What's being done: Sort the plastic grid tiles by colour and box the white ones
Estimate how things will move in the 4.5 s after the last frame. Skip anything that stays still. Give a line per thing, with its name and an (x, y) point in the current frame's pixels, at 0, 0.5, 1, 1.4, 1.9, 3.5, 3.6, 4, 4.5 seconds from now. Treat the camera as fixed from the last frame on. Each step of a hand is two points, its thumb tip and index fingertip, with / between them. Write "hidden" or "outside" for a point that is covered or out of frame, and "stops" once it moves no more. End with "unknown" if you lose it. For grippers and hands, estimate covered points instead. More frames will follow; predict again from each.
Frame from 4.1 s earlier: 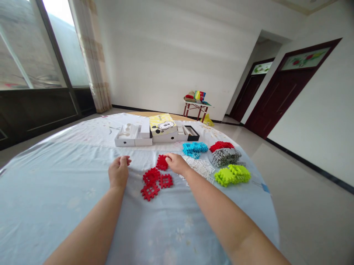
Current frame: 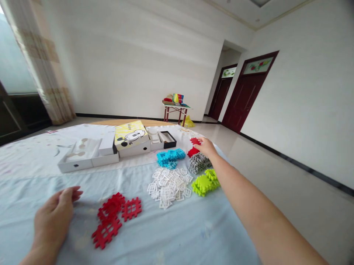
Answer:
solid red tile: (196, 141) (208, 145) hidden hidden hidden hidden hidden hidden hidden
red grid tile: (132, 208) (132, 208) (132, 208) (132, 208) (134, 198) hidden hidden hidden hidden
right hand: (195, 146)/(197, 139) (208, 147)/(210, 144) (205, 143)/(204, 140) (144, 189)/(141, 181) (133, 213)/(132, 197) (206, 142)/(208, 141) (203, 142)/(203, 141) (149, 175)/(147, 171) (106, 226)/(107, 213)

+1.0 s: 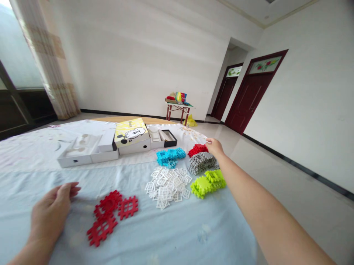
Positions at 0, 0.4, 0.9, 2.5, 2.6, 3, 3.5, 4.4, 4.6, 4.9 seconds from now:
red grid tile: (128, 207) (128, 207) (132, 196) hidden hidden hidden hidden hidden hidden hidden
red ring tile: (106, 207) (106, 207) (106, 207) (106, 207) (106, 207) (106, 207) (106, 208) (126, 189) (143, 168) (187, 145)
right hand: (207, 143)/(206, 140) (142, 188)/(139, 179) (129, 212)/(130, 195) (208, 143)/(210, 142) (204, 143)/(205, 141) (147, 174)/(146, 169) (102, 224)/(104, 210) (124, 198)/(126, 182) (143, 177)/(144, 162) (185, 149)/(188, 141)

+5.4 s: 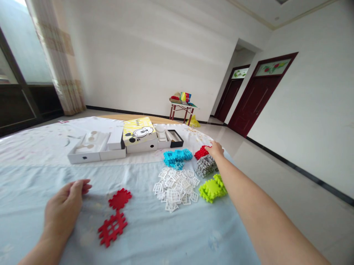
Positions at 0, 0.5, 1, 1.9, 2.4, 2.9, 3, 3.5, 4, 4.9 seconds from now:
solid red tile: (120, 199) (120, 199) (119, 200) (135, 185) (180, 152) (208, 146) (205, 149) hidden hidden hidden
red grid tile: (112, 229) (112, 229) (112, 229) (112, 229) (112, 229) (112, 229) (112, 229) (112, 229) (114, 228) (181, 161)
right hand: (206, 147)/(210, 142) (154, 176)/(151, 172) (110, 215)/(112, 200) (134, 194)/(135, 182) (181, 158)/(184, 149) (208, 147)/(211, 145) (208, 146)/(211, 144) (176, 163)/(174, 158) (114, 244)/(111, 223) (182, 170)/(184, 157)

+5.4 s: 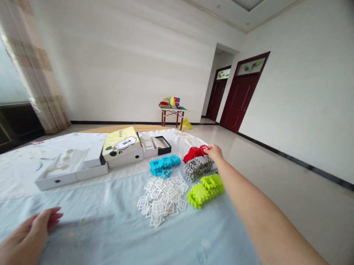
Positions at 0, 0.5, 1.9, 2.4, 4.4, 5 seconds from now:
red grid tile: (206, 149) (193, 153) hidden hidden hidden hidden
black box tray: (162, 144) (162, 144) (162, 144) (162, 144) (148, 139) (106, 216)
flat white box insert: hidden hidden hidden hidden (143, 135) (97, 205)
right hand: (205, 150)/(208, 147) (197, 153)/(195, 150) (131, 252)/(125, 250) (130, 257)/(124, 254) outside outside/(121, 264)

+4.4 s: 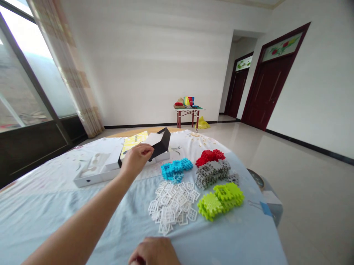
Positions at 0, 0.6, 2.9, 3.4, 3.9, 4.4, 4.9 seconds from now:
black box tray: (157, 145) (119, 219) hidden hidden (118, 222) (118, 222) (116, 225)
flat white box insert: (152, 141) (115, 203) hidden hidden (113, 201) (82, 201) (80, 206)
left hand: (151, 152)/(153, 152) (89, 233)/(93, 227) unknown
right hand: outside outside (139, 256)/(144, 250) (137, 258)/(140, 254) (139, 260)/(137, 257) (139, 260)/(138, 263) (139, 261)/(137, 264)

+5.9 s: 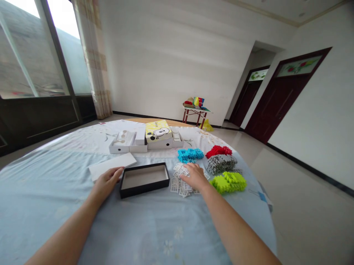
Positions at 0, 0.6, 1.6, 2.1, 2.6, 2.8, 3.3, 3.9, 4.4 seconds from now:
black box tray: (145, 179) (145, 179) (147, 180) (147, 180) (147, 180) (148, 181) (149, 185) (147, 184) (145, 184)
bunch of white grid tiles: (183, 172) (183, 174) (158, 176) (154, 181) (154, 181) (154, 181) (155, 181) (153, 180) (152, 181)
left hand: (125, 169)/(126, 169) (127, 173)/(127, 171) (128, 174)/(129, 171) (128, 174)/(128, 172) (128, 174)/(128, 172) (129, 175)/(129, 173) (136, 180)/(136, 180) (138, 182)/(140, 167) (139, 173)/(139, 169)
right hand: (182, 176)/(183, 166) (183, 176)/(180, 170) (167, 169)/(163, 162) (184, 184)/(184, 171) (184, 190)/(180, 178) (184, 190)/(180, 181) (183, 189)/(178, 180) (180, 191)/(174, 180) (182, 180)/(176, 172)

